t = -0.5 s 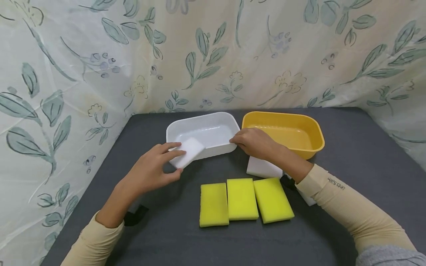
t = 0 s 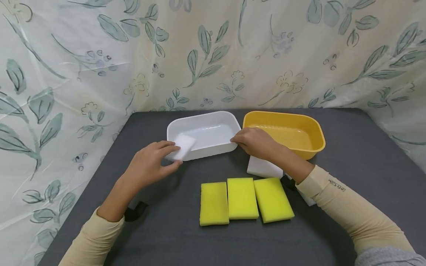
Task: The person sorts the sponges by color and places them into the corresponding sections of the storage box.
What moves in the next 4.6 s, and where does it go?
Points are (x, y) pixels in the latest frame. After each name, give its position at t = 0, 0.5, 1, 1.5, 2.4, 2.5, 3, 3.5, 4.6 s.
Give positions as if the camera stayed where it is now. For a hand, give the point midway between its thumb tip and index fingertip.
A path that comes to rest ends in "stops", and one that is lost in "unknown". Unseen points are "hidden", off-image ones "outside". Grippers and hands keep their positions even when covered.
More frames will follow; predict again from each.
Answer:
white sponge: (180, 148) (180, 147) (181, 146) (185, 148) (187, 143) (188, 143) (188, 142) (188, 143) hidden
left hand: (180, 156) (180, 151) (183, 147) (186, 149) (192, 145) stops

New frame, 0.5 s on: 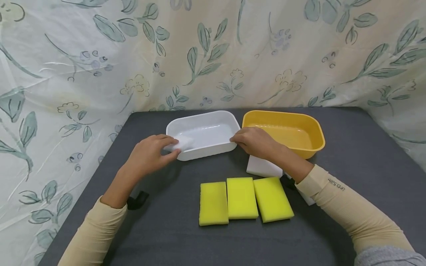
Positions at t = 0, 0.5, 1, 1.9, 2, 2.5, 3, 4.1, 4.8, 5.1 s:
white sponge: (179, 144) (180, 143) (184, 145) (186, 140) (187, 140) (187, 140) (187, 141) hidden (184, 140) (184, 140)
left hand: (179, 148) (181, 145) (185, 146) (191, 143) (191, 143) (191, 144) (191, 144) (191, 144) (221, 146) (242, 169)

